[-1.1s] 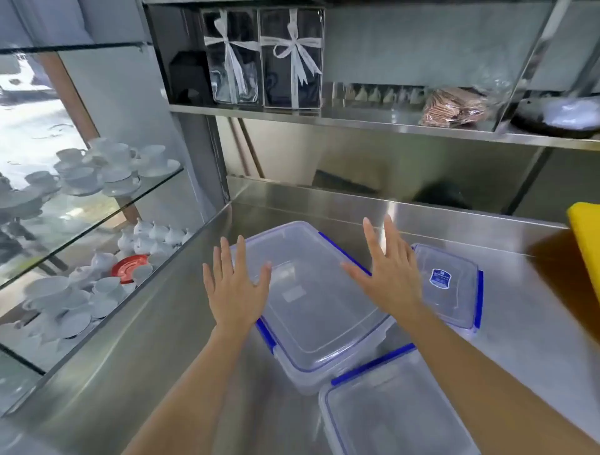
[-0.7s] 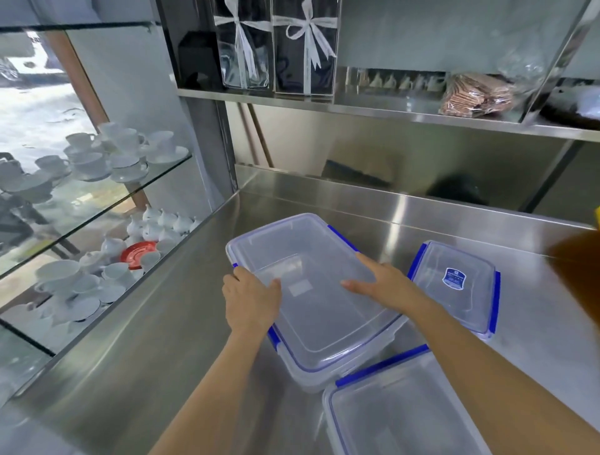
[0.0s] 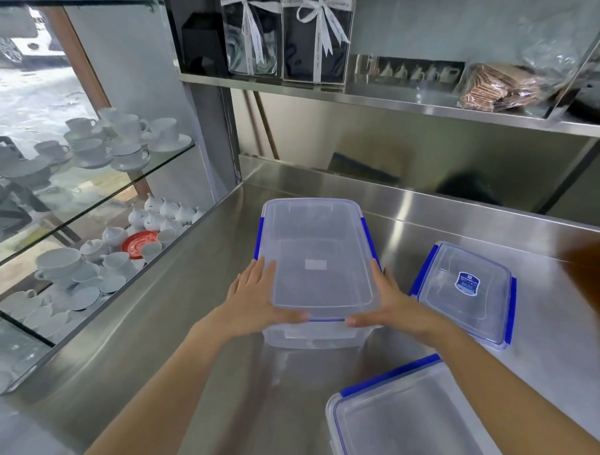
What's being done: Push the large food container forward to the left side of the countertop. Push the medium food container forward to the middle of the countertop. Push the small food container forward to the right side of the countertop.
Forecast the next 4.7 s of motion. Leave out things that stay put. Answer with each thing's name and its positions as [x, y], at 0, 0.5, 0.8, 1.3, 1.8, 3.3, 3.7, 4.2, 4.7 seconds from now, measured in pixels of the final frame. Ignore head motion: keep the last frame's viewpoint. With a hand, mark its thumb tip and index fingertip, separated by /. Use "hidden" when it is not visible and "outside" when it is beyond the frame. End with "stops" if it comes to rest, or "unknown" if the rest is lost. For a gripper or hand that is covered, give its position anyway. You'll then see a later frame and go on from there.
large clear container with blue clips: [315, 265] [305, 256] [297, 228] [299, 214] [293, 214] stops
clear container with blue label: [467, 293] [467, 293] [467, 293] [467, 293] [467, 293] [411, 232] stops
small clear container with blue clips: [412, 422] [412, 422] [412, 422] [412, 422] [412, 422] [412, 422] [412, 422] [411, 419] [417, 356]
left hand: [314, 317]/[276, 252] [273, 315]/[259, 251] [260, 265]/[253, 241] [279, 265]/[253, 220] [366, 251]/[357, 241] [408, 265]/[393, 233] [420, 331]/[407, 291] [416, 369]/[402, 353] [445, 402]/[405, 324]
right hand: [340, 320]/[361, 255] [320, 321]/[354, 254] [302, 281]/[331, 238] [303, 253]/[332, 223] [419, 254]/[422, 257] [418, 260]/[434, 234] [429, 324]/[438, 300] [446, 369]/[451, 339] [478, 386]/[510, 429]

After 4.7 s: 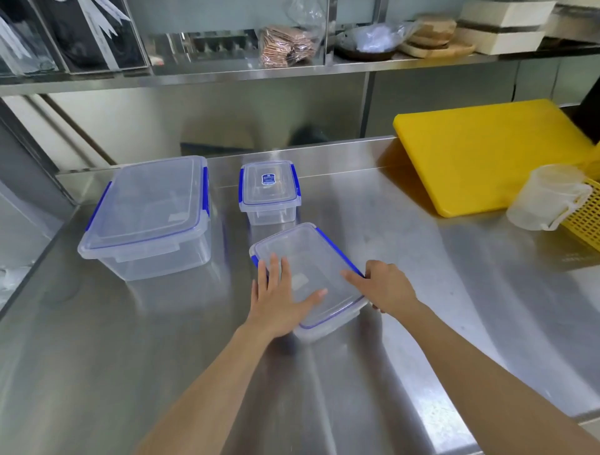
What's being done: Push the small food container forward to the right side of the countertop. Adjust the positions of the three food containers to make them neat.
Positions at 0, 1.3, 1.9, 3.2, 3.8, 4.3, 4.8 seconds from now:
clear container with blue label: [269, 189] [269, 189] [269, 189] [275, 177] [275, 174] [246, 159] [246, 159]
small clear container with blue clips: [309, 279] [346, 197] [339, 182] [372, 178] stops
left hand: [324, 292]/[283, 256] [343, 206]/[330, 190] [338, 184]/[318, 178] [255, 186]/[230, 179] [264, 191]/[247, 188] [150, 166]/[138, 167] [114, 218]/[83, 219]
right hand: [343, 270]/[369, 285] [359, 199]/[371, 180] [349, 185]/[361, 164] [291, 202]/[297, 173] [288, 209]/[289, 176] [205, 200]/[214, 184] [157, 228]/[179, 209]

